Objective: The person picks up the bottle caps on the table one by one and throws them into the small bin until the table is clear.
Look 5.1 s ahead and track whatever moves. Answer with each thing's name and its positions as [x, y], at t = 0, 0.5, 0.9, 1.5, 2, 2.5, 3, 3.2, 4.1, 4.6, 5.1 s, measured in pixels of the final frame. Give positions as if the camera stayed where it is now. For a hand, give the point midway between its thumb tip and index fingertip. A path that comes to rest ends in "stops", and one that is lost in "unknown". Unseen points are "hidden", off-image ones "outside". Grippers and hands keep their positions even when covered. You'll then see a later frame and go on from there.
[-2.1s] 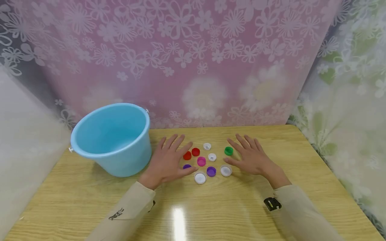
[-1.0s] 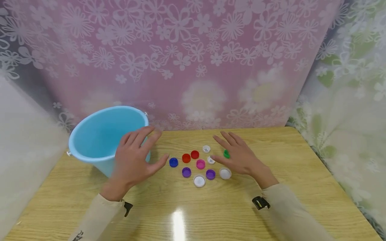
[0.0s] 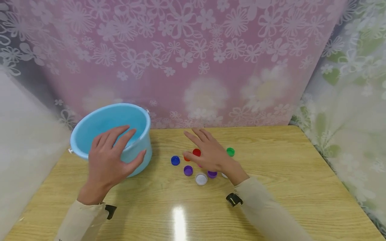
left hand: [144, 139] [134, 144] [127, 148] [126, 152] [124, 156] [122, 155] stops

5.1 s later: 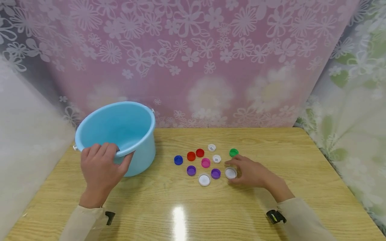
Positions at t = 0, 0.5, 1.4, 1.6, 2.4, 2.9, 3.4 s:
large white bottle cap: [231, 173] [232, 173] [220, 149] [214, 141] [179, 118] [151, 119] [125, 124]
right hand: [231, 172] [232, 175] [222, 150] [216, 141] [181, 118] [154, 118] [129, 124]

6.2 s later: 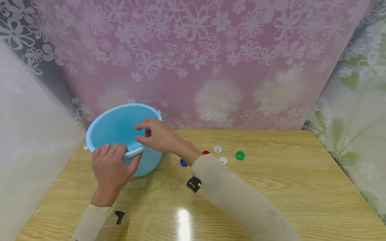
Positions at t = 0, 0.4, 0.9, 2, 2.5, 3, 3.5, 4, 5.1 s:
green bottle cap: [240, 155] [240, 155] [240, 155] [240, 155] [242, 155] [242, 154] [239, 147] [223, 131] [155, 129]
right hand: [139, 134] [152, 131] [198, 125] [243, 153] [242, 154] [243, 155] [241, 147] [224, 131] [157, 130]

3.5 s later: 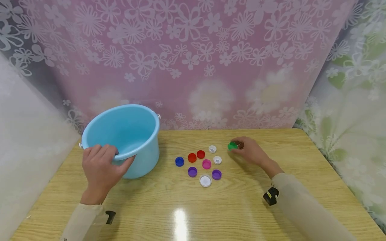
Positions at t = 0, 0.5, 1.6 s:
green bottle cap: [232, 146] [216, 130] [149, 128]
right hand: [234, 146] [218, 130] [151, 130]

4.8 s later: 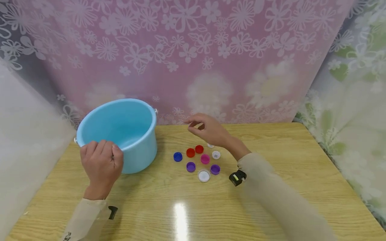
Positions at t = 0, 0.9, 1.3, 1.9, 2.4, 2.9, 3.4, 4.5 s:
small white bottle cap: [210, 145] [210, 145] [212, 143] [213, 143] [202, 128] [170, 117] [139, 130] [135, 133]
right hand: [190, 126] [213, 143] [213, 145] [214, 145] [203, 128] [171, 118] [142, 131] [137, 132]

